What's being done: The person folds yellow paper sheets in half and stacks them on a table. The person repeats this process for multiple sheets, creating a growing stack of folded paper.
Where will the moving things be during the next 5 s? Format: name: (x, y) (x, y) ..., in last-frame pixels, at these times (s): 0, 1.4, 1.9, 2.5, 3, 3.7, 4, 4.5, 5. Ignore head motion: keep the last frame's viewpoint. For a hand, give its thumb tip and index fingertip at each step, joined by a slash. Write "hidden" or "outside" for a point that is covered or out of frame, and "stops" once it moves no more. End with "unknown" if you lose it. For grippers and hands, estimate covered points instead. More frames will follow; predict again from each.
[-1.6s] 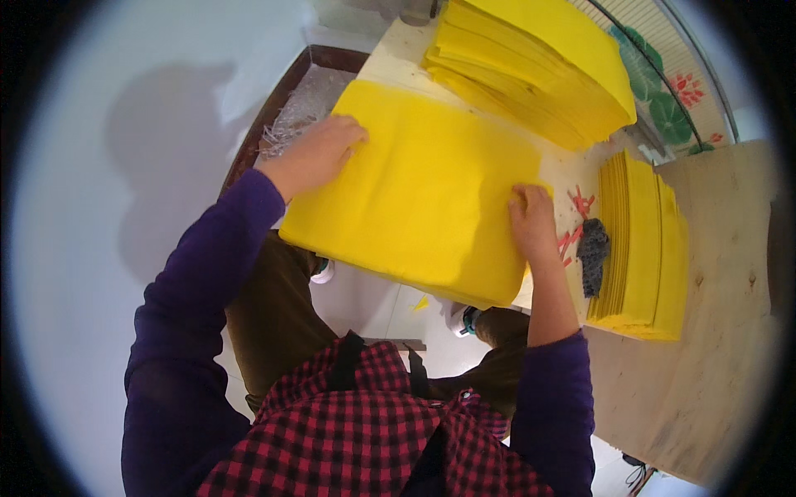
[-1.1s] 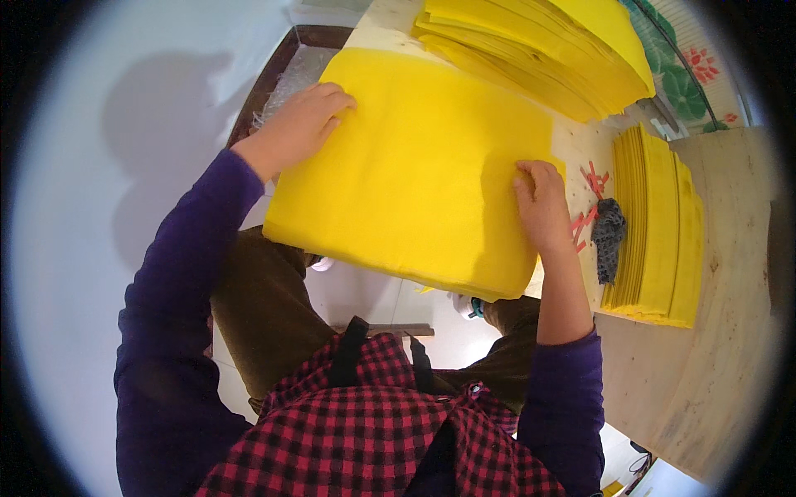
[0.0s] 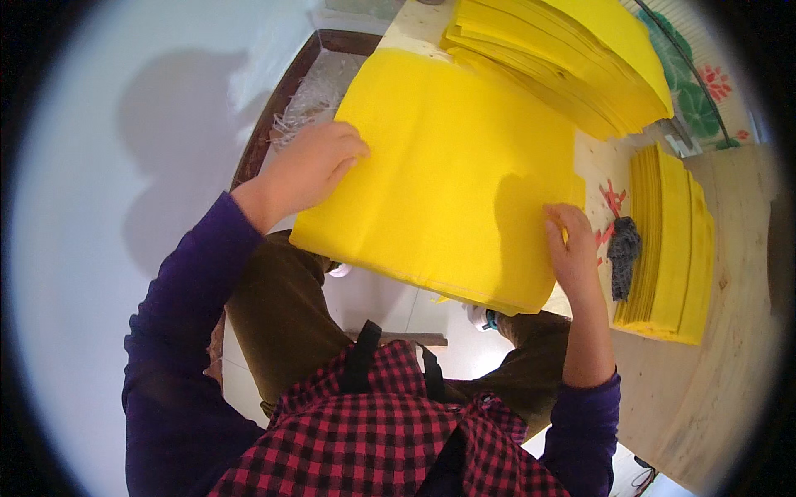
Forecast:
yellow paper sheets: (445, 176) (445, 174) (454, 170) (456, 174) (457, 174) (457, 174) (457, 174) (468, 169) (468, 169)
left hand: (346, 160)/(359, 152) (309, 189)/(329, 171) (306, 201)/(320, 179) (303, 193)/(312, 182) (302, 191)/(311, 183) (303, 192)/(309, 185) (303, 194)/(308, 186) (350, 197)/(368, 178) (520, 260)/(539, 238)
right hand: (550, 224)/(549, 212) (567, 262)/(569, 244) (566, 270)/(569, 259) (557, 258)/(559, 247) (556, 255)/(561, 244) (556, 260)/(561, 251) (557, 260)/(560, 251) (570, 262)/(567, 252) (578, 269)/(575, 257)

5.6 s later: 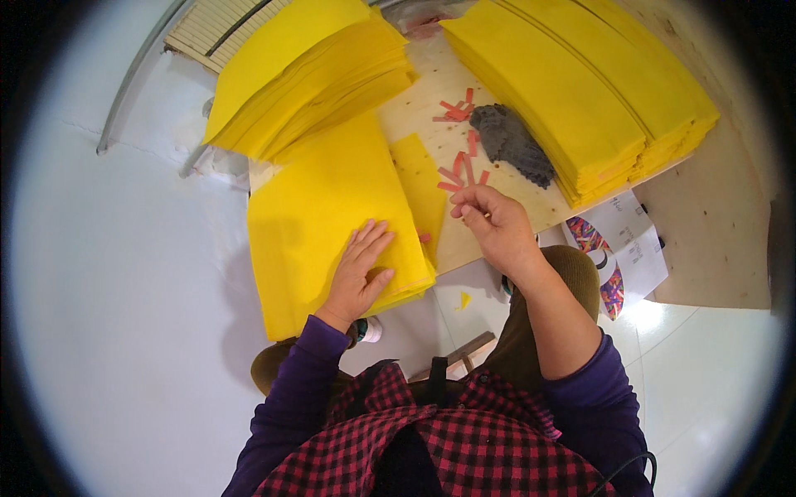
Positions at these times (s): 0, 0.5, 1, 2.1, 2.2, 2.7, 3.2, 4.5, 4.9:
left hand: (394, 271)/(391, 234) (403, 283)/(390, 230) (409, 294)/(388, 226) (397, 275)/(387, 226) (394, 272)/(388, 226) (386, 266)/(387, 226) unknown
right hand: (465, 209)/(454, 203) (437, 222)/(423, 211) (425, 219)/(412, 210) (430, 220)/(417, 210) (435, 220)/(425, 212) (419, 229)/(426, 227) (412, 226)/(420, 228) (428, 217)/(411, 193) (410, 230)/(397, 219)

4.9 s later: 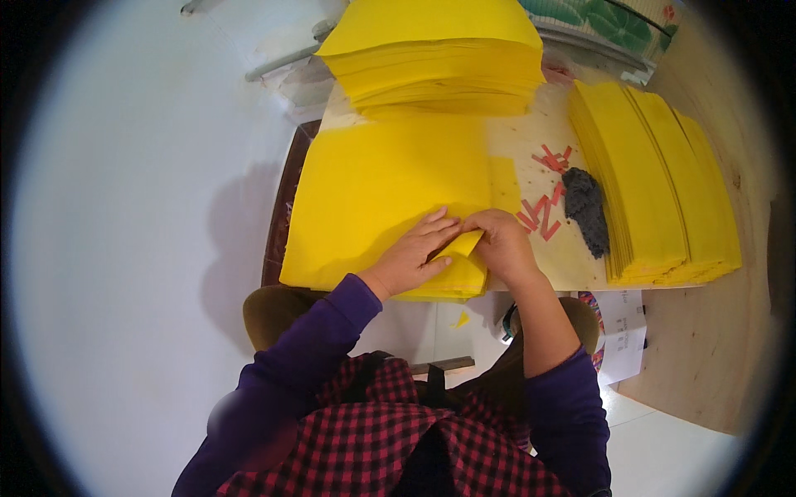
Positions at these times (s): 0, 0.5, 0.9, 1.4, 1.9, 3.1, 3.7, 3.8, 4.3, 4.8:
left hand: (445, 261)/(460, 226) (333, 266)/(339, 236) (294, 259)/(295, 243) (289, 244)/(290, 234) (280, 239)/(278, 235) (296, 242)/(288, 217) (291, 231)/(287, 212) (291, 232)/(287, 211) (294, 235)/(291, 216) (298, 239)/(293, 221)
right hand: (475, 238)/(467, 224) (473, 222)/(476, 211) (478, 217)/(478, 208) (487, 212)/(487, 203) (500, 219)/(501, 211) (499, 220)/(499, 212) (513, 211)/(517, 198) (510, 213)/(515, 198) (499, 220)/(508, 201) (505, 231)/(517, 209)

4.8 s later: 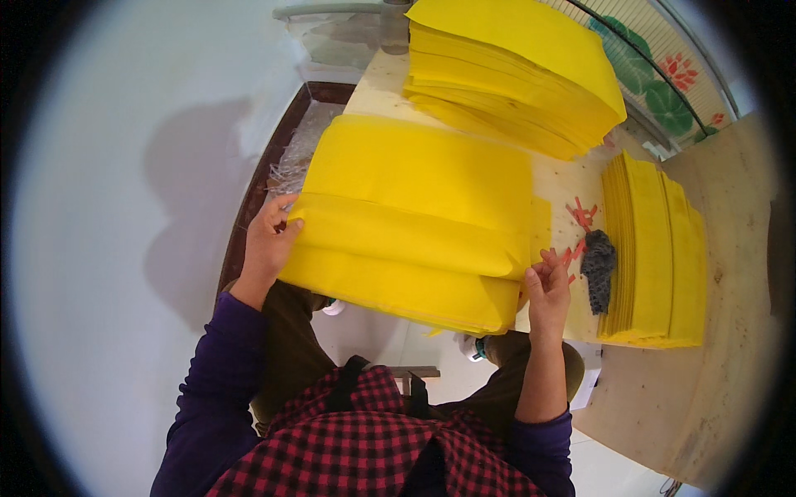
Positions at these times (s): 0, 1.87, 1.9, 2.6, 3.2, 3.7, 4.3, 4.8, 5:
left hand: (300, 222)/(297, 198) (306, 223)/(301, 199) (305, 224)/(301, 199) (307, 226)/(302, 198) (309, 225)/(304, 198) (310, 224)/(305, 197) (457, 268)/(454, 228) (351, 223)/(325, 189) (318, 219)/(291, 192)
right hand: (528, 271)/(542, 253) (523, 262)/(531, 254) (523, 262)/(530, 253) (523, 257)/(528, 251) (411, 281)/(436, 230) (429, 256)/(471, 220) (459, 252)/(500, 223) unknown

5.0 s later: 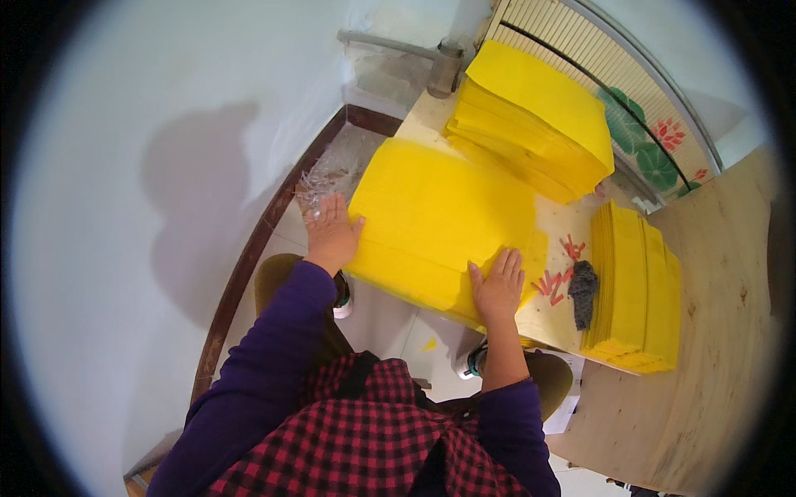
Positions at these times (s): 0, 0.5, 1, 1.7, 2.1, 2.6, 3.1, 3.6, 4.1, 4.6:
yellow paper sheets: (444, 214) (444, 211) (450, 215) (447, 211) (446, 208) (438, 224) (438, 232) (438, 224) (442, 218) (436, 230)
left hand: (359, 220)/(338, 194) (450, 239)/(443, 207) (385, 214)/(377, 186) (340, 231)/(351, 232) (338, 213)/(342, 210) (331, 221)/(332, 211) (355, 188)/(355, 187) (373, 168)/(375, 165) (370, 168)/(373, 163) (365, 174)/(369, 170)
right hand: (474, 266)/(510, 250) (432, 249)/(456, 223) (484, 268)/(514, 251) (523, 288)/(506, 281) (528, 275)/(516, 275) (513, 298)/(504, 297) (526, 260)/(519, 265) (525, 237)/(525, 236) (527, 239)/(529, 235) (526, 246)/(526, 239)

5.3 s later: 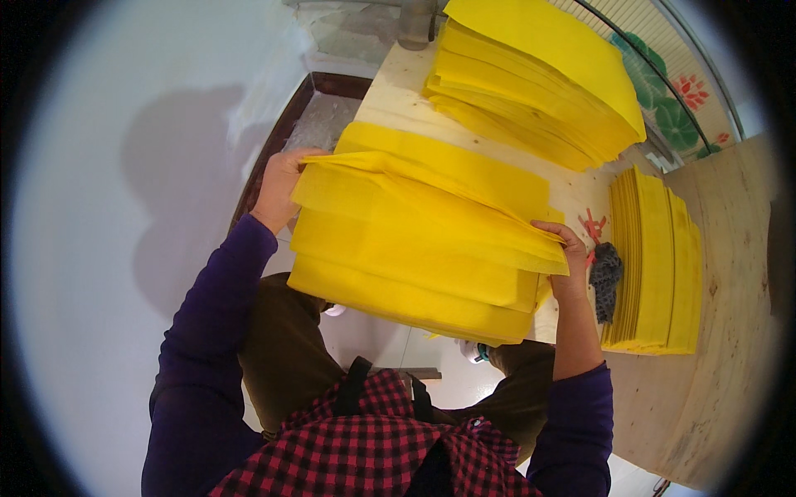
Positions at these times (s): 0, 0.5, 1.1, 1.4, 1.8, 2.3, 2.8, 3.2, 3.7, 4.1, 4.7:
left hand: (324, 172)/(330, 158) (326, 177)/(329, 165) (328, 180)/(333, 162) (330, 176)/(332, 162) (329, 187)/(331, 172) (309, 173)/(319, 166) (399, 190)/(407, 154) (406, 226)/(417, 185) (408, 225)/(415, 185) (406, 231)/(417, 190) (417, 234)/(418, 195)
right hand: (540, 236)/(537, 224) (541, 233)/(538, 225) (535, 244)/(537, 235) (537, 244)/(537, 235) (532, 250)/(536, 240) (527, 255)/(531, 246) (528, 253)/(530, 246) (547, 250)/(546, 230) (569, 248)/(549, 232) (552, 245)/(547, 229) (464, 257)/(489, 215)

